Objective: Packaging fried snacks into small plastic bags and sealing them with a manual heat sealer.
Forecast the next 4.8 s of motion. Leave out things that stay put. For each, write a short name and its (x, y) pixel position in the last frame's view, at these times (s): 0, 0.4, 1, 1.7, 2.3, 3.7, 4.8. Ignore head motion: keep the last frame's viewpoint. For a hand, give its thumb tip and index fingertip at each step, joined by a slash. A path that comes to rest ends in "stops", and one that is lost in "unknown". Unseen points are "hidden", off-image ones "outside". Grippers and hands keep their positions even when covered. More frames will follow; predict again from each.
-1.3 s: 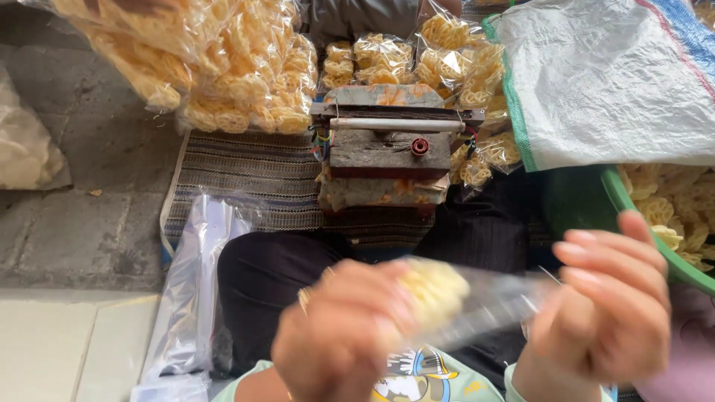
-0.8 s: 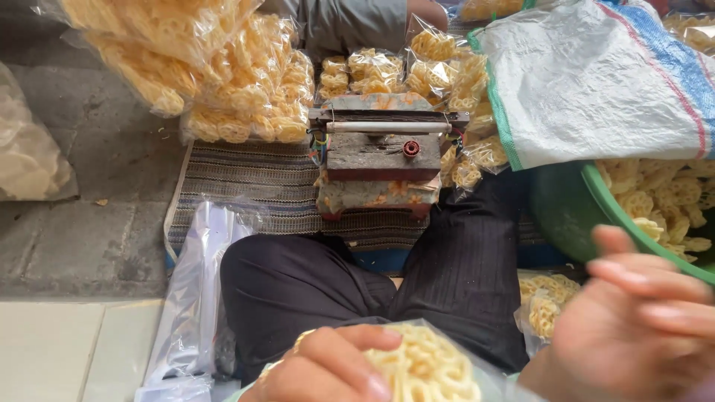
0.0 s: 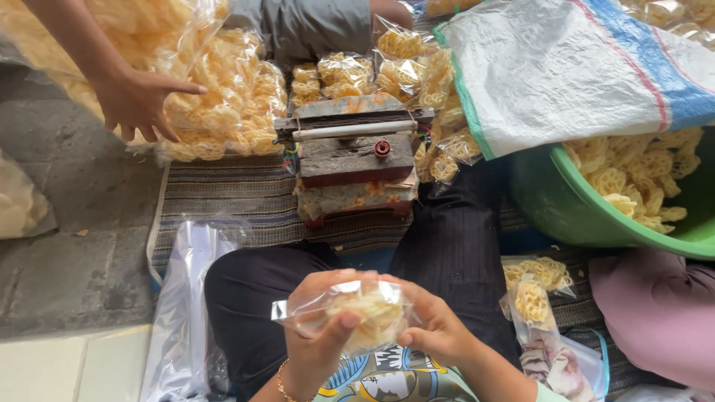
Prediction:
small clear bag of fried snacks: (363, 316) (393, 299) hidden hidden hidden hidden hidden
small clear bag of fried snacks: (532, 303) (532, 303) (532, 303) (529, 260) (375, 281) (385, 286) (369, 239)
left hand: (359, 322)/(352, 282) (311, 302)/(324, 248) (268, 277)/(259, 252) (323, 294)/(315, 265) (377, 316)/(360, 265) (368, 271)/(367, 266) (330, 226)/(338, 224)
right hand: (399, 343)/(383, 281) (441, 301)/(425, 279) (526, 261)/(531, 244) (566, 283)/(563, 272) (433, 289)/(411, 287) (428, 268)/(422, 266) (408, 228)/(404, 228)

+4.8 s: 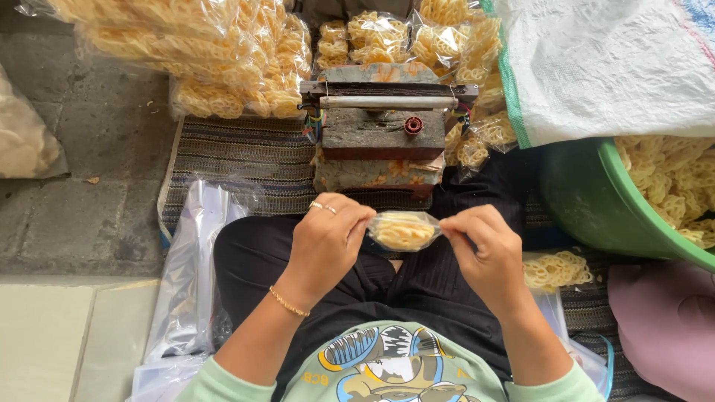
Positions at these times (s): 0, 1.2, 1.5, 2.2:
small clear bag of fried snacks: (402, 231) (395, 170) (395, 173) (356, 239)
left hand: (365, 215)/(374, 214) (357, 121)/(358, 124) (359, 125)/(360, 128) (309, 202)/(316, 206)
right hand: (447, 225)/(443, 225) (432, 121)/(431, 124) (433, 126)/(433, 124) (441, 197)/(428, 207)

